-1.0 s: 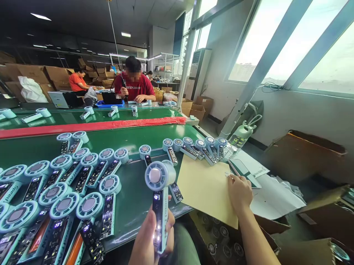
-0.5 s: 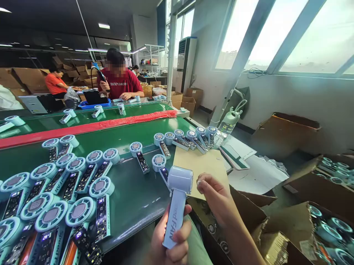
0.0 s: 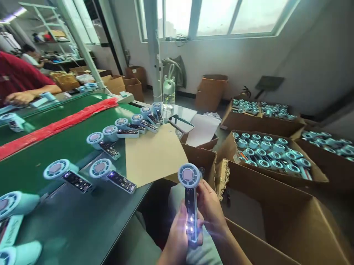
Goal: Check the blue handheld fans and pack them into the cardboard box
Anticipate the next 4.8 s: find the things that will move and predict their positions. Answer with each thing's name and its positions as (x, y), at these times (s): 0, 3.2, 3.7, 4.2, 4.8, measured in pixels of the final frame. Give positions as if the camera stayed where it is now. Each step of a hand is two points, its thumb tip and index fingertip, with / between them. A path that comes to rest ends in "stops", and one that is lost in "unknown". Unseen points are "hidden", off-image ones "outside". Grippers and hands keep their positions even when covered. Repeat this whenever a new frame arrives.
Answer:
light blue handheld fan: hidden hidden outside outside (96, 237)
left hand: (182, 202)/(201, 216) outside outside outside outside/(73, 259)

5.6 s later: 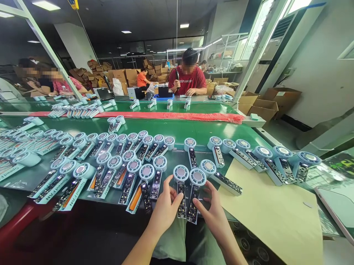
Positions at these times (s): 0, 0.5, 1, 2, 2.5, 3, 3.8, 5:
light blue handheld fan: (181, 188) (181, 189) (181, 188) (182, 189) (182, 189) (182, 189) (182, 189) (173, 180)
light blue handheld fan: (195, 192) (195, 192) (195, 191) (196, 191) (195, 191) (196, 191) (195, 192) (188, 179)
light blue handheld fan: (111, 124) (111, 124) (111, 124) (111, 124) (111, 124) (111, 124) (111, 124) (133, 121)
light blue handheld fan: (118, 123) (118, 123) (118, 123) (118, 123) (118, 123) (118, 123) (118, 123) (141, 120)
left hand: (180, 192)/(173, 177) (181, 191)/(173, 175) (180, 189)/(173, 176) (181, 189)/(172, 174) (182, 189)/(174, 173) (181, 189)/(174, 174) (181, 188)/(174, 174) (143, 125)/(140, 124)

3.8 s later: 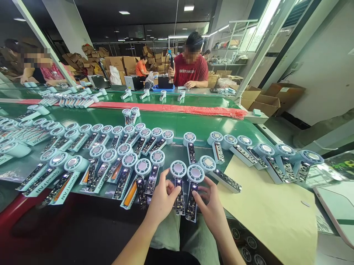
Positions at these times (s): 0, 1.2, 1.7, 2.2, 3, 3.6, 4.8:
light blue handheld fan: (219, 173) (219, 173) (219, 173) (219, 173) (228, 170) (255, 173) (255, 173)
light blue handheld fan: (179, 185) (170, 175) stops
light blue handheld fan: (193, 189) (186, 176) stops
light blue handheld fan: (127, 116) (130, 112) (145, 99) (216, 178) (198, 188) (218, 187) (214, 184)
light blue handheld fan: (134, 116) (138, 112) (152, 99) (233, 193) (214, 195) (230, 188) (230, 187)
left hand: (178, 185)/(171, 169) (140, 117)/(137, 116) (151, 106)/(148, 108) (219, 212)/(217, 200) (203, 212)/(201, 199) (220, 201)/(211, 176) (212, 201)/(212, 191)

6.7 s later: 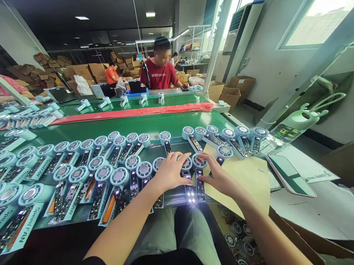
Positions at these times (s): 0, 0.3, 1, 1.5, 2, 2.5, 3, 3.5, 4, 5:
light blue handheld fan: (188, 179) (188, 179) (189, 179) (188, 178) (188, 178) (188, 178) (188, 178) (188, 178) (186, 175) (180, 164)
light blue handheld fan: (200, 175) (199, 175) (200, 175) (199, 174) (200, 174) (199, 175) (199, 174) (200, 175) (199, 175) (190, 160)
light blue handheld fan: (166, 143) (166, 143) (166, 143) (166, 143) (166, 143) (166, 143) (166, 143) (166, 143) (166, 143) (155, 148)
left hand: (192, 183)/(191, 154) (192, 184)/(192, 154) (192, 184)/(191, 153) (190, 183)/(193, 149) (190, 182)/(193, 149) (190, 183)/(193, 150) (190, 182)/(192, 149) (190, 182)/(193, 154) (196, 205)/(199, 192) (158, 149)/(158, 150)
right hand: (201, 175)/(198, 158) (201, 175)/(198, 158) (201, 175)/(198, 157) (201, 175)/(199, 158) (201, 176)/(199, 161) (201, 175)/(199, 162) (201, 175)/(199, 161) (202, 176)/(198, 161) (203, 168)/(202, 159) (184, 176)/(186, 161)

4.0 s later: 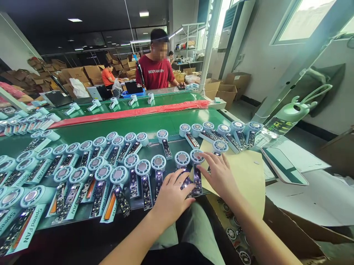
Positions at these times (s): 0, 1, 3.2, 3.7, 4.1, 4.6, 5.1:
light blue handheld fan: (219, 150) (219, 150) hidden (184, 148) (195, 151) (213, 154) (213, 154)
light blue handheld fan: (184, 171) (177, 161) (165, 144) stops
light blue handheld fan: (197, 170) (188, 156) (175, 140) stops
light blue handheld fan: (165, 143) (154, 146) (151, 144) stops
light blue handheld fan: hidden (25, 138) hidden hidden (162, 148) (185, 163) (186, 167)
light blue handheld fan: hidden (38, 138) hidden hidden (167, 164) (196, 174) (196, 178)
left hand: (194, 198)/(196, 186) (156, 147)/(156, 148) unknown
right hand: (199, 163)/(198, 154) (182, 172)/(183, 157) unknown

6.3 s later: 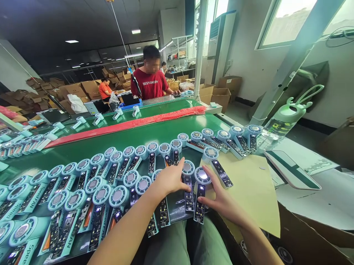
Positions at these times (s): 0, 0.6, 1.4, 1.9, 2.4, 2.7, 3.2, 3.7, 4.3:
light blue handheld fan: (218, 166) (218, 166) (218, 166) (218, 166) (218, 166) (218, 166) (218, 166) (218, 166) (213, 158)
light blue handheld fan: (188, 183) (188, 182) (188, 183) (188, 183) (190, 184) (190, 184) (190, 184) (198, 179) (198, 190)
left hand: (191, 192)/(185, 158) (191, 190)/(186, 159) (189, 188)/(186, 162) (189, 188)/(185, 163) (192, 191)/(186, 167) (191, 190)/(185, 167) (196, 180)/(192, 161) (203, 180)/(206, 159) (220, 171)/(225, 175)
right hand: (200, 194)/(203, 167) (200, 189)/(204, 163) (202, 186)/(204, 165) (202, 186)/(205, 164) (203, 186)/(205, 164) (204, 187)/(204, 165) (204, 192)/(210, 175) (240, 199)/(250, 186) (296, 208)/(283, 194)

